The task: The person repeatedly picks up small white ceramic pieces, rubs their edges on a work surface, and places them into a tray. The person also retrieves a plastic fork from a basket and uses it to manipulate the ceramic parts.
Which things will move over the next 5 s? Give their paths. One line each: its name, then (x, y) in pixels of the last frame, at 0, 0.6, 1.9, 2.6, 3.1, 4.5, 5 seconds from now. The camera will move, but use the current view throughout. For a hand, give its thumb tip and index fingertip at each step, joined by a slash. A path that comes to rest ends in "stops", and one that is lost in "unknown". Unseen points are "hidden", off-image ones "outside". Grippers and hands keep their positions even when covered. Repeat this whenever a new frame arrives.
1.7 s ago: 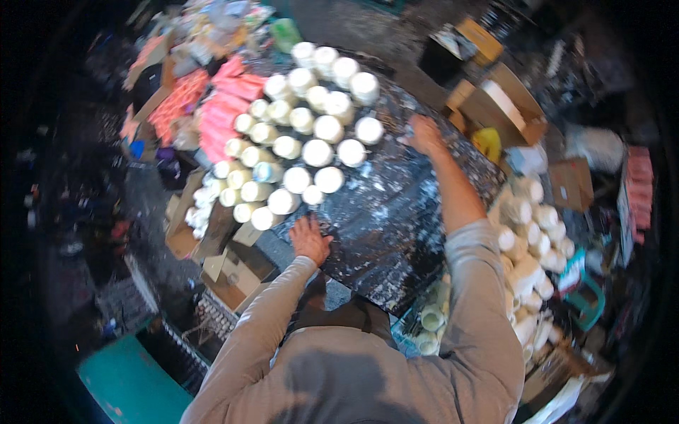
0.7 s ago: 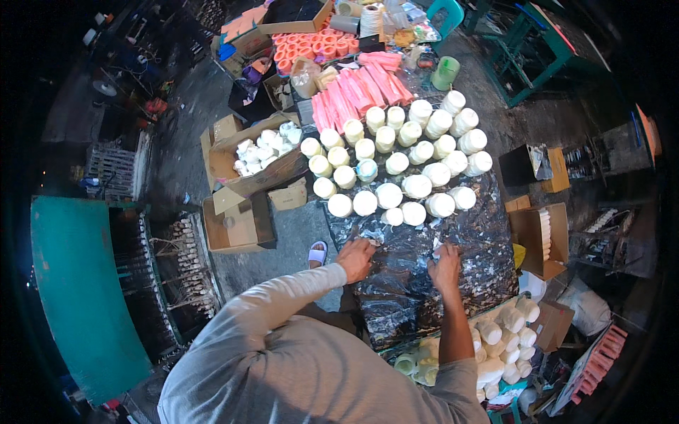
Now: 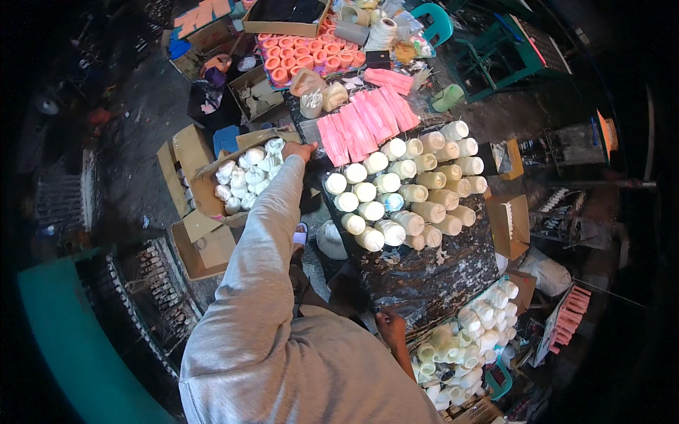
flat metal scraper: (309, 131) (302, 141) (445, 234) (435, 274) (445, 251) (438, 261) (454, 228)
left hand: (311, 144)/(298, 148) (294, 151)/(289, 151) (452, 246)/(458, 228) (459, 254)/(472, 240) (391, 295)/(399, 280) (398, 297)/(401, 281) (452, 218)/(465, 199)
right hand: (378, 315)/(381, 312) (349, 286)/(354, 283) (446, 242)/(445, 232) (433, 282)/(435, 271) (441, 256)/(444, 249) (439, 264)/(449, 255) (452, 231)/(462, 229)

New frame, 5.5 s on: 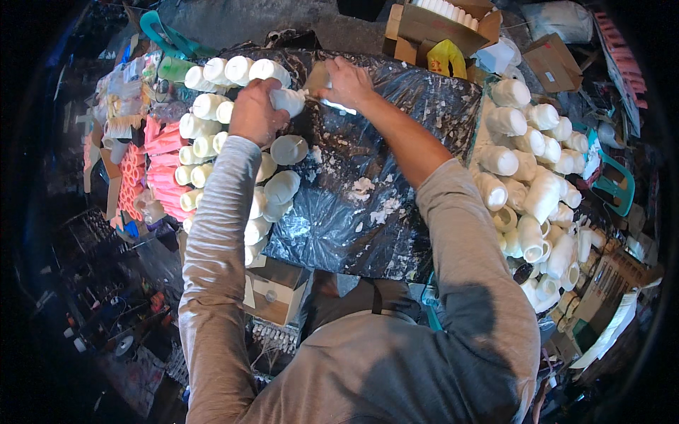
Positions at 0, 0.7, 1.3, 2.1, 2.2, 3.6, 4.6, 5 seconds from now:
flat metal scraper: (319, 79) (333, 132) (382, 102) (398, 224) (403, 214) (338, 141) (312, 223) (335, 194)
white cylindrical filled mold: (286, 102) (299, 107) (289, 108) stops
left hand: (281, 115)/(279, 87) (291, 117)/(298, 86) (356, 222)/(353, 196) (349, 239)/(345, 207) (349, 241)/(345, 209) (338, 262)/(341, 256) (315, 252)/(339, 250) (311, 248)/(338, 246)
right hand: (318, 92)/(331, 65) (333, 153)/(344, 118) (386, 109)/(387, 113) (412, 219)/(407, 212) (413, 220)/(406, 214) (342, 146)/(339, 138) (321, 228)/(317, 217) (331, 197)/(332, 165)

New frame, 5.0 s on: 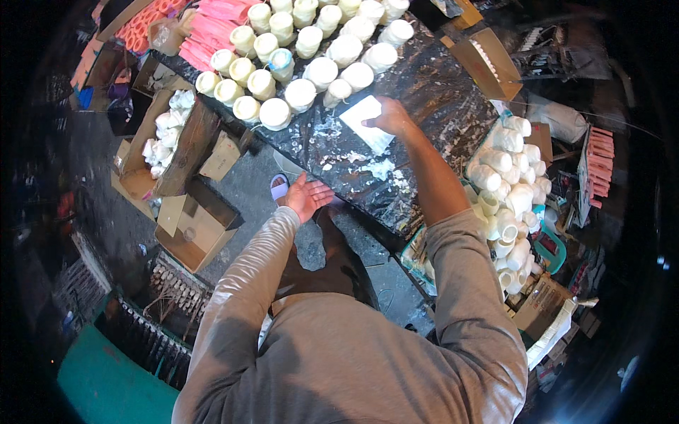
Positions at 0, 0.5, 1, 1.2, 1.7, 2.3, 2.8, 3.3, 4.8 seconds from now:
flat metal scraper: (366, 123) (328, 141) (400, 143) (342, 177) (375, 190) (318, 190) (323, 198) (296, 187) (382, 201)
pile of white scrapings: (366, 165) (322, 158) (369, 165) (360, 171) (341, 186) (326, 191) (314, 196) hidden (347, 222)
left hand: (302, 169)/(322, 183) (300, 170)/(322, 184) (319, 183)/(331, 187) (321, 186)/(329, 185) (329, 177)/(344, 180) (319, 185)/(329, 186) (319, 181)/(333, 183) (296, 168)/(308, 171) (350, 208)/(360, 217)
right hand: (364, 122)/(376, 100) (326, 152)/(335, 132) (404, 152)/(401, 142) (348, 185)/(347, 177) (382, 197)/(383, 187) (325, 202)/(326, 184) (339, 214)/(337, 194) (306, 192)/(310, 183) (387, 208)/(385, 208)

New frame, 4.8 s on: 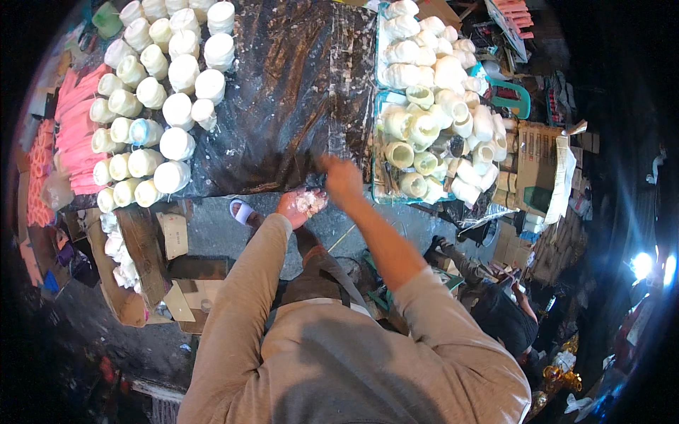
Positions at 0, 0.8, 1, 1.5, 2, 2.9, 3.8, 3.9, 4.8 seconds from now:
flat metal scraper: (320, 165) (315, 127) (302, 200) (308, 203) (347, 124) (343, 6) (327, 94) (322, 117) (338, 33)
pile of white scrapings: (309, 201) (309, 200) (299, 208) (294, 202) hidden hidden hidden hidden hidden
left hand: (302, 189)/(316, 189) (296, 190)/(309, 188) (291, 189)/(300, 184) (281, 196)/(291, 191) (214, 226)/(225, 231) (307, 114)/(287, 91) (287, 112)/(267, 86) (287, 110)/(268, 85) unknown
right hand: (329, 168)/(328, 168) (325, 131)/(328, 133) (319, 198)/(312, 187) (323, 207)/(305, 197) (353, 139)/(344, 123) (344, 9)/(342, 11) (337, 101)/(339, 92) (332, 125)/(331, 115) (335, 38)/(351, 34)

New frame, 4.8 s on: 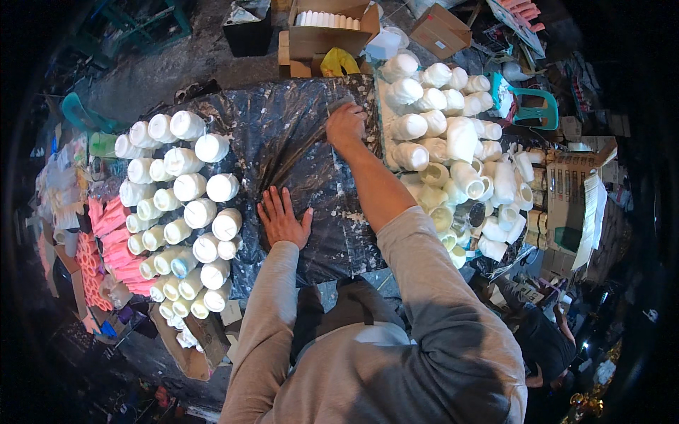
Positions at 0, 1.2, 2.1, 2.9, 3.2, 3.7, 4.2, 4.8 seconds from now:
flat metal scraper: (339, 108) (270, 166) (351, 254) (336, 293) (337, 285) (365, 273) (356, 240) (368, 236)
right hand: (337, 116)/(353, 104) (280, 170)/(274, 159) (361, 265)/(352, 248) (350, 305)/(338, 291) (347, 294)/(344, 280) (367, 274)/(367, 264) (359, 241)/(364, 231) (474, 224)/(478, 221)

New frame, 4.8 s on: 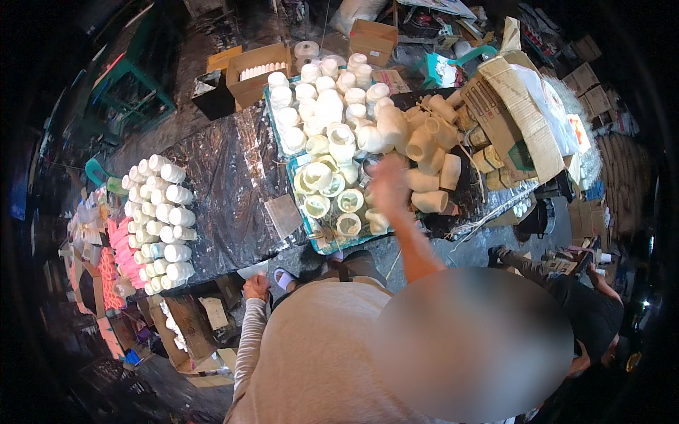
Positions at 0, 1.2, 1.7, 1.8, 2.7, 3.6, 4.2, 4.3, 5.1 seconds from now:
small white faceted mold: hidden (230, 230) (236, 208) (233, 211) (225, 217) stops
large white flexible mold: hidden hidden (391, 124) (393, 126) (216, 271) (205, 340) (209, 339) (207, 335) (200, 349)
left hand: (267, 273)/(261, 278) (247, 228)/(243, 214) (242, 219)/(223, 203) (240, 222)/(220, 207) (201, 275)/(209, 258) (189, 350)/(193, 336) (191, 353)/(195, 340) (191, 351)/(195, 338) (208, 348)/(195, 344)
right hand: (372, 174)/(378, 171) (254, 220)/(252, 209) (388, 141)/(396, 123) (396, 141)/(399, 122) (260, 268)/(239, 252) (256, 331)/(251, 312) (216, 337)/(204, 319) (210, 337)/(197, 319) (201, 350)/(183, 343)

